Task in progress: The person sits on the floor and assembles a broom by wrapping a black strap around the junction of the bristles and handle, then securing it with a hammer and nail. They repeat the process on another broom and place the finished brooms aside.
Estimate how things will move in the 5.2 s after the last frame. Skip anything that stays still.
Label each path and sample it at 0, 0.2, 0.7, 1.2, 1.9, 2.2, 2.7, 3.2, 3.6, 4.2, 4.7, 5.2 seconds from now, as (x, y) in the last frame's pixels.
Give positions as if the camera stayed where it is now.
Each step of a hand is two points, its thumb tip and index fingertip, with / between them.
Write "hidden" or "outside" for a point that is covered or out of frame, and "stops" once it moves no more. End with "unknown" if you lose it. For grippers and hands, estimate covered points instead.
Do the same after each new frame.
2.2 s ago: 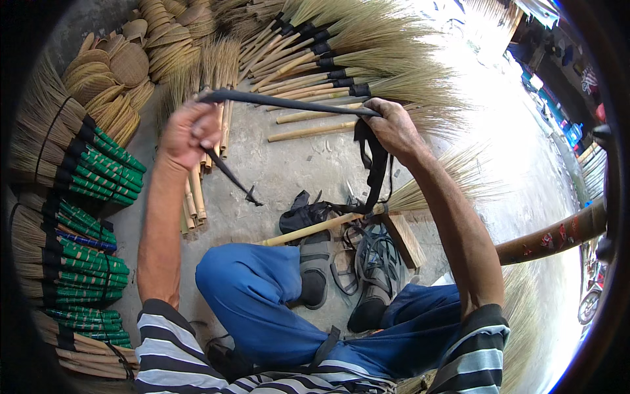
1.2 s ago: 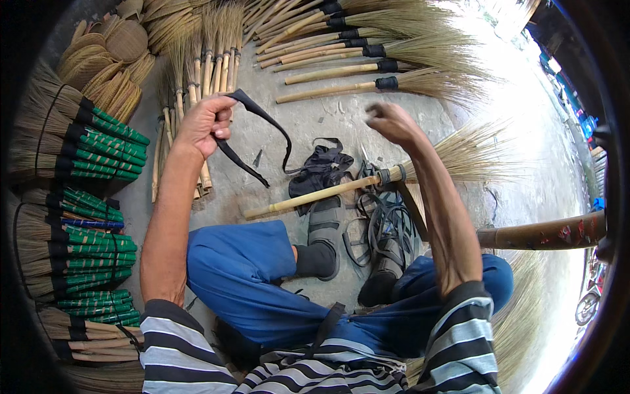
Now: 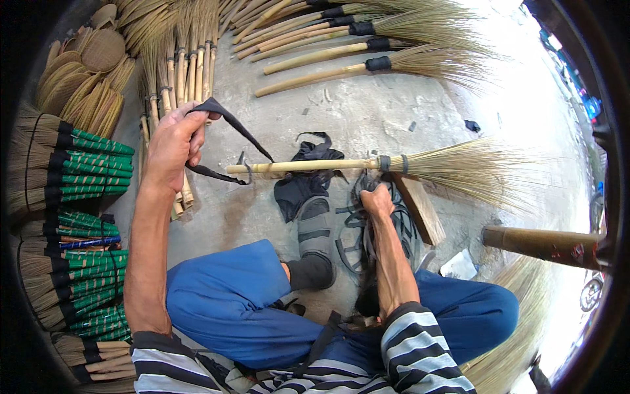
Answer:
black fabric strap: (212, 105) (234, 89) (246, 36) (227, 125) (431, 176) (452, 147) (457, 120) (463, 176) (451, 164) (360, 109) (360, 153) (367, 188)
large scissors with wrapped handles: (367, 184) (365, 211) (346, 246) (358, 222) hidden (579, 276) (565, 260) (557, 255) (510, 209) (420, 220) (374, 227) hidden
left hand: (204, 108)/(216, 116) (225, 95)/(240, 100) (233, 46)/(260, 46) (217, 131)/(241, 117) (390, 187)/(401, 174) (448, 182)/(447, 121) (458, 128)/(468, 128) (453, 184)/(479, 172) (435, 175)/(443, 165) (356, 108)/(374, 110) (365, 153)/(368, 159) (365, 161)/(365, 156)
right hand: (366, 195)/(375, 193) (365, 209)/(368, 215) (361, 237)/(336, 243) (365, 177)/(344, 192) (562, 153)/(520, 182) (524, 197)/(481, 220) (532, 214)/(480, 201) (538, 217)/(472, 204) (476, 245)/(468, 203) (420, 225)/(428, 221) (387, 195)/(382, 181) (426, 257)/(418, 256)

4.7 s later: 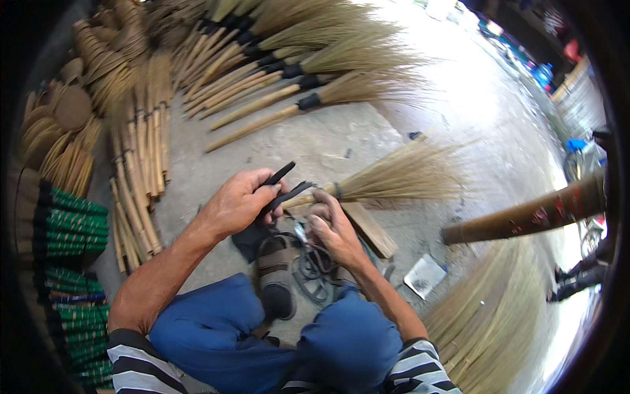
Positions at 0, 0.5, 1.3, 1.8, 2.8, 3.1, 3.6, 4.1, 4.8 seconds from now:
grass broom with bamboo handle: (333, 191) (333, 191) (291, 184) (319, 206) (341, 213) stops
black fabric strap: (274, 189) (309, 220) (284, 229) (301, 234) (290, 206) (325, 263) (350, 264) (349, 255) (346, 260)
thin black fabric strip: hidden hidden (441, 192) (444, 165) hidden hidden hidden hidden hidden
left hand: (276, 188)/(283, 193) (301, 195)/(302, 191) (262, 196)/(265, 202) (286, 212)/(286, 213) (219, 116)/(233, 108) (293, 200)/(300, 203) (355, 222)/(355, 205) (349, 221)/(351, 205) (348, 229)/(350, 228)
right hand: (313, 221)/(311, 210) (373, 270)/(366, 271) (505, 160)/(497, 157) (461, 177)/(481, 170) (349, 280)/(343, 271) (386, 346)/(392, 334) (355, 222)/(356, 221) (372, 230)/(365, 231) (354, 237)/(349, 237)

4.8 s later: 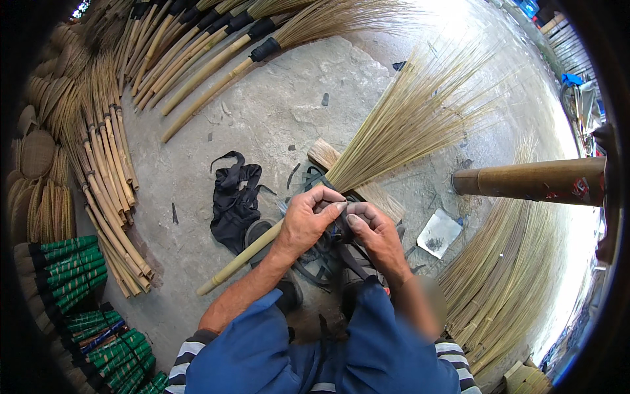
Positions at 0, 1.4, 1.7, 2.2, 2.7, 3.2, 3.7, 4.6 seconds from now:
grass broom with bamboo handle: (331, 184) (331, 184) (331, 184) (331, 184) (331, 184) (331, 184) (331, 184) (334, 201)
black fabric strap: (345, 246) (344, 249) (344, 251) (348, 252) (346, 251) (346, 246) (345, 249) (347, 232)
left hand: (341, 205)/(343, 203) (351, 219)/(347, 215) (347, 221)/(342, 220) (351, 224)/(345, 221) (350, 223)/(347, 218) (341, 214)/(344, 209) (344, 216)/(342, 213) (330, 221)/(329, 195)
right hand: (351, 217)/(345, 216) (347, 225)/(350, 222) (350, 228)/(354, 224) (351, 229)/(347, 229) (348, 231)/(354, 225) (349, 225)/(349, 224) (345, 229)/(342, 229) (357, 218)/(353, 222)

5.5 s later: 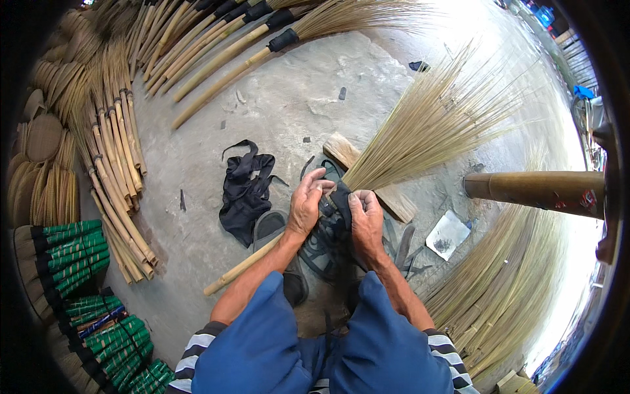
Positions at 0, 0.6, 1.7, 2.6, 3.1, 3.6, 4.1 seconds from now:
black fabric strap: (341, 212) (341, 214) (364, 231) (368, 242) stops
left hand: (324, 185)/(326, 169) (340, 191)/(335, 175) stops
right hand: (352, 194)/(351, 198) (349, 194)/(352, 202) (383, 270)/(385, 263) (446, 243)/(446, 241) (453, 254)/(453, 252) (440, 233)/(445, 229) (443, 231)/(447, 229)

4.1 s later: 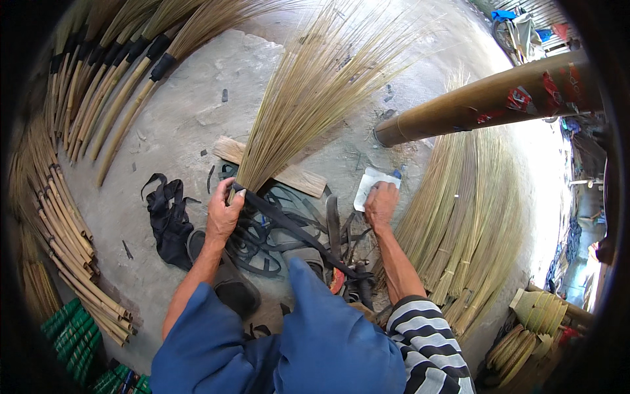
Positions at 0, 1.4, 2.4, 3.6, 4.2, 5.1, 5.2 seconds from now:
black fabric strap: (292, 229) (261, 215) (258, 222) (299, 231) (299, 230) (290, 225) (285, 223)
hammer with black grip: (365, 288) (365, 288) (365, 288) (365, 288) (365, 288) (373, 257) (362, 246)
right hand: (374, 190)/(377, 186) (257, 188)/(263, 186) (251, 198)/(255, 190) (379, 251)/(382, 252) (402, 248)/(407, 246) (373, 275)/(382, 265) (360, 263)/(368, 247)

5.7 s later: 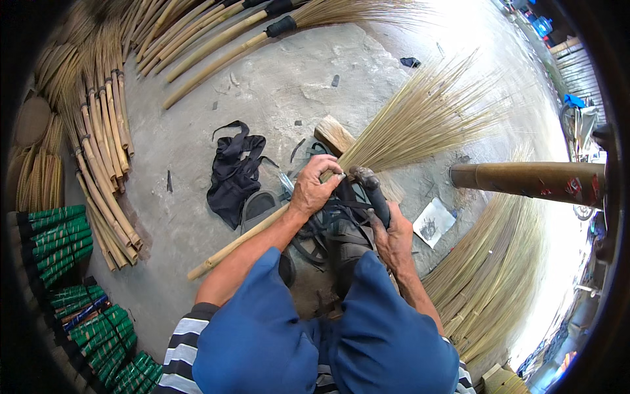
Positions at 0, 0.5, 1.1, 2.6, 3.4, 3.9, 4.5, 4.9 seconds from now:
grass broom with bamboo handle: (345, 167) (344, 169) (343, 169) (347, 162) (346, 162) (341, 161) (330, 179) (328, 181)
black fabric strap: (350, 205) (347, 204) (347, 203) (353, 192) (351, 191) (350, 190) (347, 199) (329, 194)
hammer with black grip: (377, 199) (366, 196) (364, 196) (375, 181) (375, 188) (386, 210) (398, 258) (397, 254)
left hand: (339, 178)/(338, 171) (341, 179)/(339, 171) (343, 180)/(340, 170) (347, 180)/(338, 152) (347, 180)/(336, 151) (343, 177)/(330, 156) (326, 189)/(309, 185) (321, 184)/(308, 188)
right hand: (371, 215)/(379, 207) (370, 216)/(376, 204) (369, 216)/(376, 202) (382, 202)/(390, 191) (375, 205)/(380, 192) (384, 226)/(390, 217) (392, 260)/(404, 251) (330, 205)/(335, 193)

